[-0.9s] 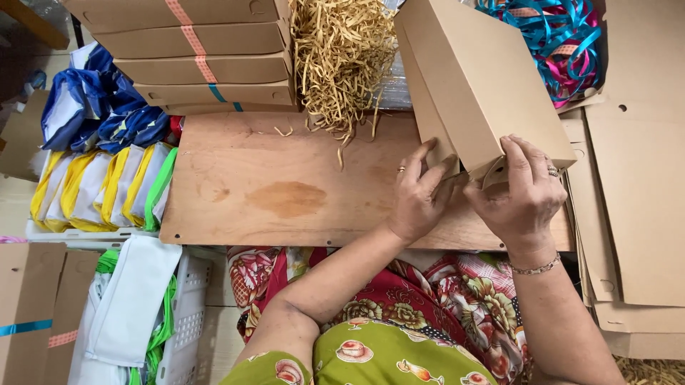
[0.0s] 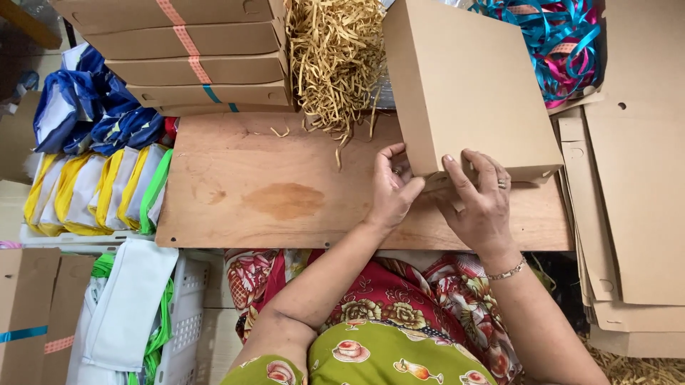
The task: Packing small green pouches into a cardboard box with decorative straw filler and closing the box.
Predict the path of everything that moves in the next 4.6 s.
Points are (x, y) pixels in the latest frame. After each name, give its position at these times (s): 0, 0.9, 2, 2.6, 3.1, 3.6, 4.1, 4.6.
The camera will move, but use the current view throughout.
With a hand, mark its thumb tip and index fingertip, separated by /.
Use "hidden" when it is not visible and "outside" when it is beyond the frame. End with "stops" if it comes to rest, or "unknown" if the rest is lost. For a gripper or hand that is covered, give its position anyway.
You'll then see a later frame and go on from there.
brown cardboard box: (471, 94) (462, 107) (466, 113) (497, 132) (443, 168) (413, 158) stops
left hand: (422, 183)/(402, 147) (406, 204)/(381, 159) (409, 37)/(387, 43) (404, 81)/(394, 92) (365, 213)/(337, 158) (360, 198)/(334, 169) (345, 137)/(332, 143) (344, 134)/(337, 139)
right hand: (435, 193)/(446, 158) (436, 199)/(469, 170) (474, 188)/(481, 187) (543, 199)/(552, 176) (514, 214)/(509, 195) (483, 172)/(476, 158) (480, 105)/(496, 93) (472, 84)/(477, 84)

